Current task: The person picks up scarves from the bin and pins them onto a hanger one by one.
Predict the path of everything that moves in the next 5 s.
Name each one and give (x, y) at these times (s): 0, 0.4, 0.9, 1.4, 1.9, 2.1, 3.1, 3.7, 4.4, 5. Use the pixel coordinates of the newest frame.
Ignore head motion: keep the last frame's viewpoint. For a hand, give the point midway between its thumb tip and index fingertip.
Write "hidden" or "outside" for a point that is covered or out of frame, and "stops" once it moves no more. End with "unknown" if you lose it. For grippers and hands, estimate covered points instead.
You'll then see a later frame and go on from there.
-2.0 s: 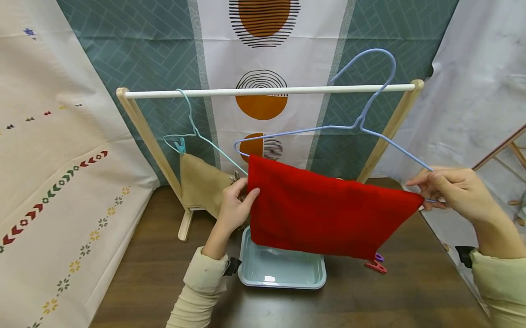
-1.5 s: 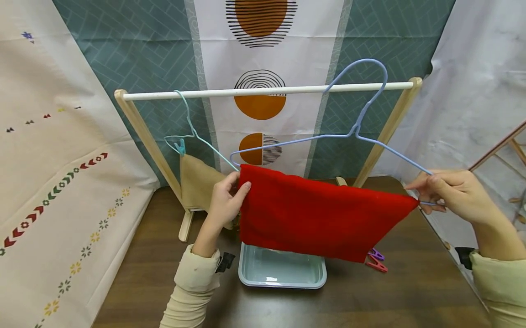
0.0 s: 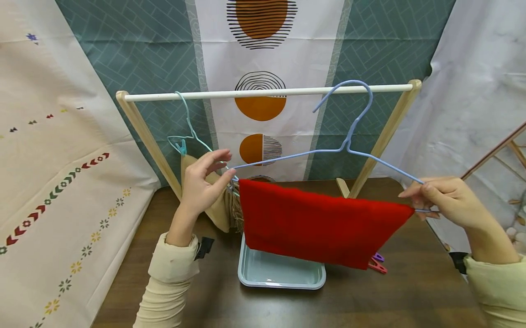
red scarf: (318, 226) (316, 232) (312, 235) (310, 234) (308, 231) (308, 230) (316, 219) (332, 221) (326, 225) (320, 226)
lavender-blue wire hanger: (345, 149) (337, 157) (336, 161) (337, 162) (336, 158) (334, 156) (346, 139) (359, 141) (353, 150) (347, 151)
left hand: (229, 162) (256, 178) (255, 182) (254, 181) (253, 177) (251, 177) (259, 167) (272, 169) (269, 175) (264, 177)
right hand: (410, 193) (402, 198) (398, 200) (406, 198) (397, 216) (396, 220) (372, 252) (368, 257) (367, 256) (372, 249)

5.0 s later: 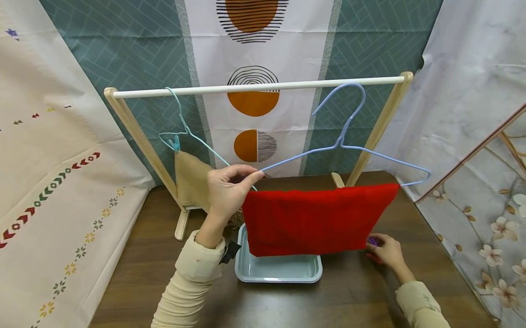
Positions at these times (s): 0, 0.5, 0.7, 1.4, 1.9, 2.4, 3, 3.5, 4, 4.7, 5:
red scarf: (314, 221) (311, 222) (309, 222) (300, 223) (293, 225) (287, 226) (285, 227) stops
lavender-blue wire hanger: (339, 146) (336, 148) (334, 147) (322, 148) (312, 148) (306, 149) stops
purple clothespin: (373, 241) (383, 237) (387, 232) (385, 229) (381, 228) (370, 224) (336, 214) (303, 200) (270, 191) (243, 190) (232, 195)
left hand: (258, 174) (255, 175) (254, 175) (242, 175) (234, 177) (229, 178) stops
right hand: (366, 242) (375, 235) (381, 228) (383, 222) (379, 223) (366, 222) (335, 211) (308, 198) (275, 189) (248, 186) (235, 188)

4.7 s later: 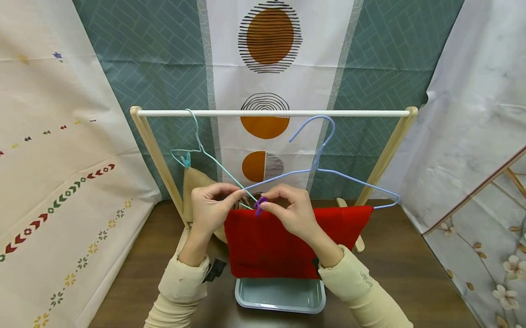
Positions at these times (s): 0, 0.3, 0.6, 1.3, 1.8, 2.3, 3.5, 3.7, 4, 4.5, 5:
purple clothespin: (260, 206) (248, 210) (245, 213) (244, 208) stops
left hand: (240, 192) (241, 193) (241, 192) (240, 192) (239, 191) (236, 192) (232, 184) (230, 183) (229, 183) stops
right hand: (259, 204) (246, 205) (240, 207) (262, 216) (286, 229) (315, 236) (369, 257) (371, 263) (374, 273) (368, 284) (366, 285)

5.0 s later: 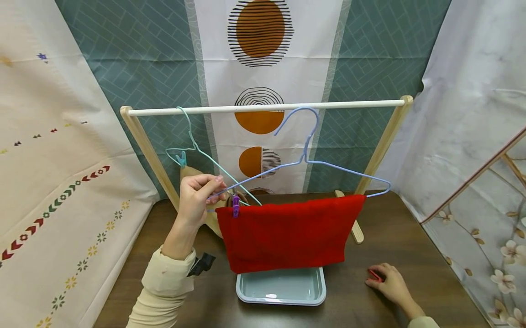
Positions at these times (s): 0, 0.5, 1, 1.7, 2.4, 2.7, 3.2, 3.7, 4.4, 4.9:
lavender-blue wire hanger: (303, 161) (304, 163) (304, 164) (303, 164) (303, 164) (303, 164) (306, 170) (310, 172) (314, 176) (312, 170)
red clothespin: (376, 275) (374, 270) (372, 256) (372, 239) (377, 219) (382, 209) (361, 205) (360, 198) (363, 204) (364, 197)
left hand: (220, 184) (228, 188) (229, 189) (227, 189) (227, 189) (226, 190) (227, 192) (230, 192) stops
right hand: (366, 276) (365, 270) (365, 257) (367, 242) (375, 220) (385, 208) (363, 202) (360, 194) (363, 199) (365, 193)

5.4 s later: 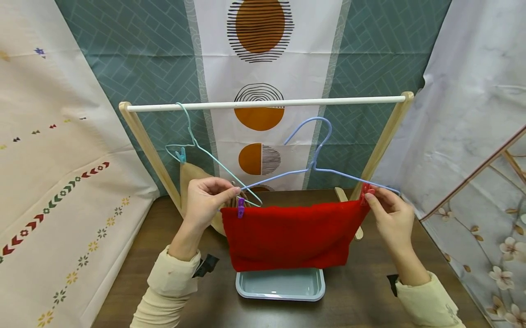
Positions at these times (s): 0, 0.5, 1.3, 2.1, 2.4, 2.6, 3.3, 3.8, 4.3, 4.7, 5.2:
red scarf: (293, 238) (293, 239) (293, 239) (297, 244) (303, 243) (308, 242) (331, 237) (337, 237) (349, 230) (359, 225) (344, 201)
lavender-blue wire hanger: (312, 169) (311, 169) (309, 171) (310, 175) (322, 169) (329, 166) (361, 158) (371, 160) (387, 149) (400, 141) (373, 120)
purple clothespin: (241, 207) (241, 208) (239, 209) (236, 208) (244, 201) (248, 199) (269, 188) (275, 188) (289, 177) (300, 169) (296, 146)
red clothespin: (366, 194) (367, 199) (365, 199) (372, 208) (386, 207) (394, 207) (426, 206) (437, 208) (453, 204) (465, 200) (429, 179)
left hand: (234, 189) (234, 189) (232, 191) (231, 192) (220, 188) (212, 187) (179, 194) (150, 172) (148, 161) (155, 163) (155, 163)
right hand: (368, 193) (390, 196) (374, 190) (389, 203) (406, 202) (416, 202) (453, 202) (467, 203) unknown

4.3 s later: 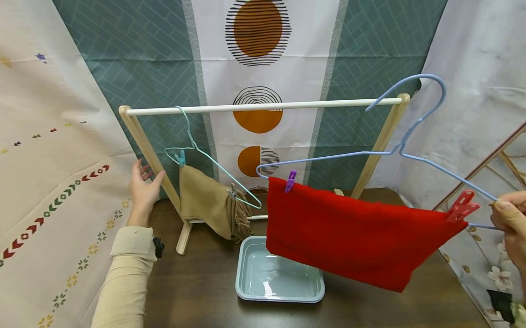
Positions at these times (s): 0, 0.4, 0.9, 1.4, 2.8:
red scarf: (347, 231) (356, 226) (342, 202) (333, 191) (314, 203)
lavender-blue wire hanger: (384, 151) (396, 142) (369, 122) (344, 118) (321, 141)
purple clothespin: (288, 179) (298, 170) (294, 149) (290, 140) (277, 157)
red clothespin: (448, 204) (461, 201) (425, 180) (392, 170) (362, 187)

